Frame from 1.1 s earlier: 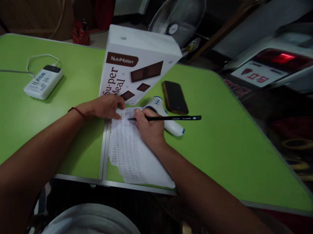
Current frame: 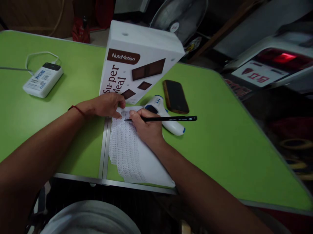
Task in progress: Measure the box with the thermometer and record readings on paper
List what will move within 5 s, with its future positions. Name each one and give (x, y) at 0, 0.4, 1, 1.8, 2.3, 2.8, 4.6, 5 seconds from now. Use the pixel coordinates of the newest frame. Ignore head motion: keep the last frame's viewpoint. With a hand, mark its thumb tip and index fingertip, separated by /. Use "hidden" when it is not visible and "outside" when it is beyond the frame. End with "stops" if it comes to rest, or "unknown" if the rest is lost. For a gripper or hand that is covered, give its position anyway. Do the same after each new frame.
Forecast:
white NutriMotion Super Meal box: (137, 64) (137, 64) (137, 64) (137, 64) (137, 64) (137, 64) (132, 68) (137, 64)
white and blue infrared thermometer: (164, 115) (164, 115) (164, 115) (164, 115) (164, 115) (164, 115) (156, 109) (205, 90)
black pen: (161, 119) (163, 118) (165, 118) (166, 116) (163, 119) (163, 117) (143, 137) (143, 137)
left hand: (119, 117)/(123, 109) (118, 117)/(122, 109) (119, 117)/(122, 110) (118, 117)/(122, 110) (118, 117)/(122, 110) (117, 117)/(122, 110) (118, 88)/(109, 63) (123, 83)/(110, 70)
right hand: (131, 112)/(136, 123) (133, 111)/(137, 123) (133, 110)/(139, 123) (134, 108)/(140, 122) (131, 112)/(138, 124) (132, 111)/(139, 124) (151, 118)/(156, 111) (173, 99)/(180, 89)

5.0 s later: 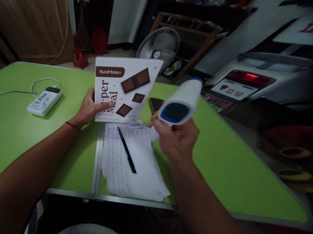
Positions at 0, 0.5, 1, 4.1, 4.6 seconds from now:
white NutriMotion Super Meal box: (124, 89) (129, 99) (132, 100) hidden (121, 90)
white and blue infrared thermometer: (175, 112) (144, 124) (143, 123) (137, 127) (144, 130)
left hand: (113, 104)/(102, 93) (120, 112)/(116, 106) (122, 116)/(119, 104) unknown
right hand: (151, 119)/(157, 110) (133, 125)/(128, 122) (134, 125)/(128, 120) (126, 131)/(124, 122) (134, 132)/(138, 127)

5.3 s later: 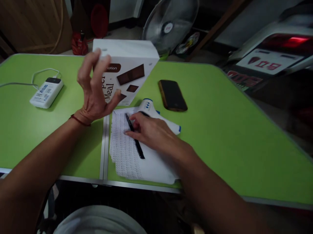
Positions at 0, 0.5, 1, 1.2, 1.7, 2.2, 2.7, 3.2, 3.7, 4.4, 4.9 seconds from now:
black pen: (134, 135) (151, 116) (151, 124) (156, 124) (156, 120) (152, 122) (152, 122) (151, 122) (154, 121) stops
left hand: (123, 96)/(106, 61) (119, 119)/(119, 116) (117, 122)/(115, 118) (117, 122)/(114, 117) (118, 122)/(115, 118) (118, 121)/(115, 118) (117, 122)/(115, 118) (115, 122)/(114, 119) (115, 141)/(120, 132) stops
right hand: (126, 131)/(128, 124) (149, 108)/(156, 94) (132, 112)/(132, 118) (131, 117)/(134, 117) (134, 120)/(135, 121) (132, 120)/(132, 123) (131, 121)/(133, 123) (131, 122)/(132, 124) (132, 120)/(132, 121) stops

